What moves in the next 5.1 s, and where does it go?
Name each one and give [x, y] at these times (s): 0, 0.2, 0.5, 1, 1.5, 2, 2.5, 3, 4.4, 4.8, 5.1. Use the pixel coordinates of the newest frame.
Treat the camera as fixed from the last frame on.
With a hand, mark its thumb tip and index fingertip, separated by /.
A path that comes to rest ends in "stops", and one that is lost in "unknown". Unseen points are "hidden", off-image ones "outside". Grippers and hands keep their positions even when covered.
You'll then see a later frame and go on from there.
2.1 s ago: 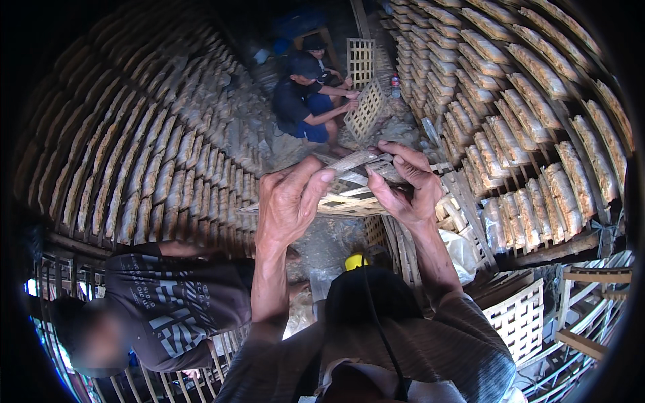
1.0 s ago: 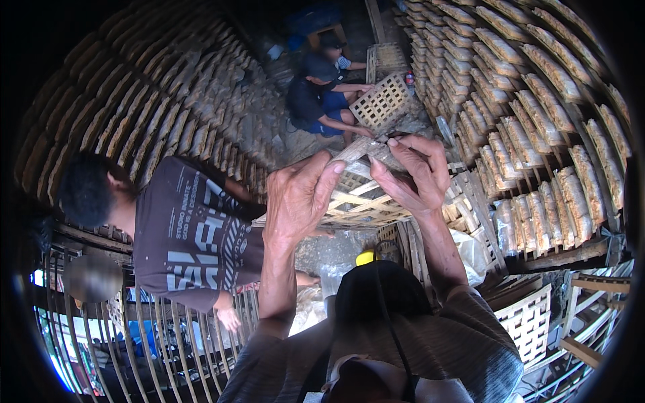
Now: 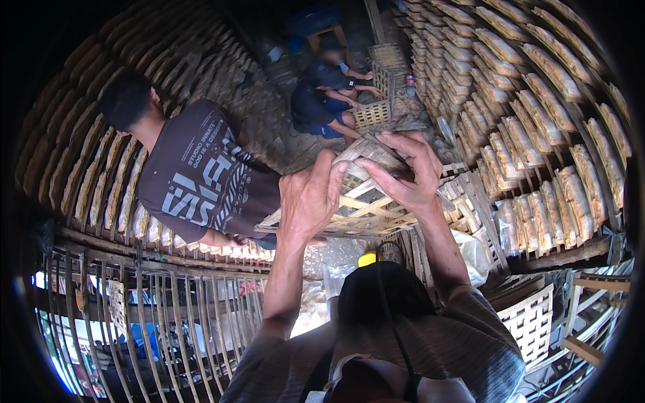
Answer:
woven bamboo lattice tray: [363, 199] [360, 205] [359, 211] [351, 181] [335, 172] [334, 173] [337, 177] [343, 169] [346, 170] [343, 163] [343, 164]
left hand: [342, 161]/[331, 168] [341, 168]/[330, 170] [339, 170]/[326, 170] [253, 173]/[250, 166] [267, 169]/[284, 181] [262, 172]/[283, 184] [261, 180]/[280, 182] [272, 188]/[293, 196] [275, 194]/[295, 203] [280, 190]/[292, 205] [281, 191]/[298, 205]
right hand: [364, 166]/[382, 133] [359, 171]/[370, 149] [351, 177]/[365, 154] [432, 112]/[423, 118] [401, 114]/[438, 89] [346, 158]/[340, 126] [417, 130]/[408, 141] [407, 118]/[426, 111] [302, 197]/[297, 185] [302, 195]/[300, 187] [318, 197]/[319, 191]

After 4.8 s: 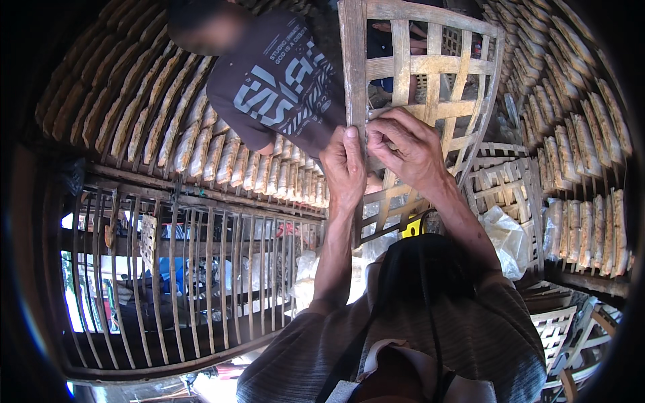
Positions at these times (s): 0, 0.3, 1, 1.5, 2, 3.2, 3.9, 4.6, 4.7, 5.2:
woven bamboo lattice tray: [423, 111] [422, 113] [422, 112] [418, 113] [413, 113] [410, 116] [407, 115] [400, 116] stops
left hand: [349, 127]/[359, 147] [350, 129]/[365, 148] [348, 129]/[360, 149] [346, 130]/[357, 149] [342, 131]/[352, 142] [338, 130]/[345, 140] [332, 129]/[343, 138] stops
right hand: [374, 137]/[374, 127] [390, 142]/[393, 135] [383, 135]/[390, 127] [372, 136]/[369, 125] [370, 143]/[374, 128] [357, 154]/[358, 145] [364, 156]/[355, 139] [361, 160]/[362, 152] [365, 153]/[367, 146] [361, 155]/[362, 147]

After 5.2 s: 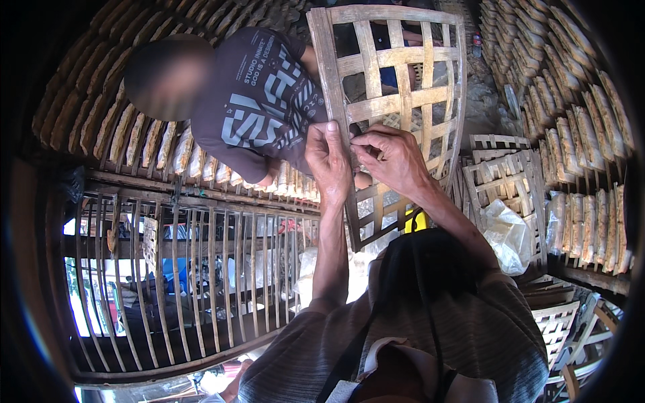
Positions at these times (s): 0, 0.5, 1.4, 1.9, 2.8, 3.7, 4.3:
woven bamboo lattice tray: [399, 109] [387, 112] [383, 120] [405, 117] [410, 107] [414, 114] [427, 115]
left hand: [331, 123]/[338, 132] [329, 128]/[337, 137] [307, 131]/[319, 136] [329, 143]/[348, 158] [353, 139]/[367, 148] [355, 141]/[369, 151] [365, 140]/[379, 153]
right hand: [359, 152]/[360, 143] [362, 156]/[362, 147] [444, 102]/[454, 102] [465, 104]/[457, 113] [366, 128]/[362, 130] [374, 146]/[371, 134] [393, 154]/[397, 147]

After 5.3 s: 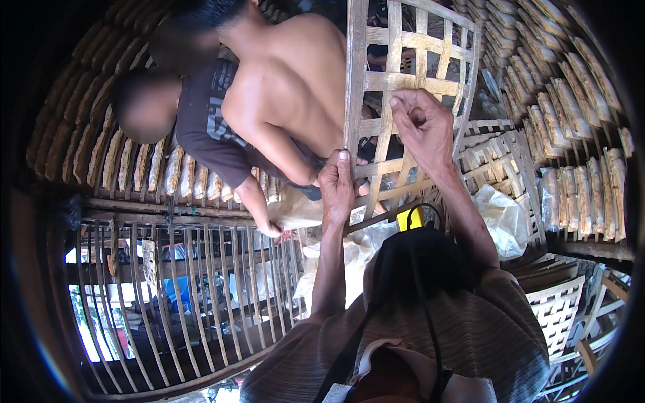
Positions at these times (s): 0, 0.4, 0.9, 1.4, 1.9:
left hand: [343, 150]/[360, 163] [333, 160]/[351, 171] [331, 163]/[346, 174] [333, 161]/[347, 171] [327, 166]/[346, 180]
right hand: [391, 110]/[394, 100] [371, 74]/[371, 68] [361, 80]/[359, 75] [370, 82]/[368, 80] [369, 69]/[366, 66]

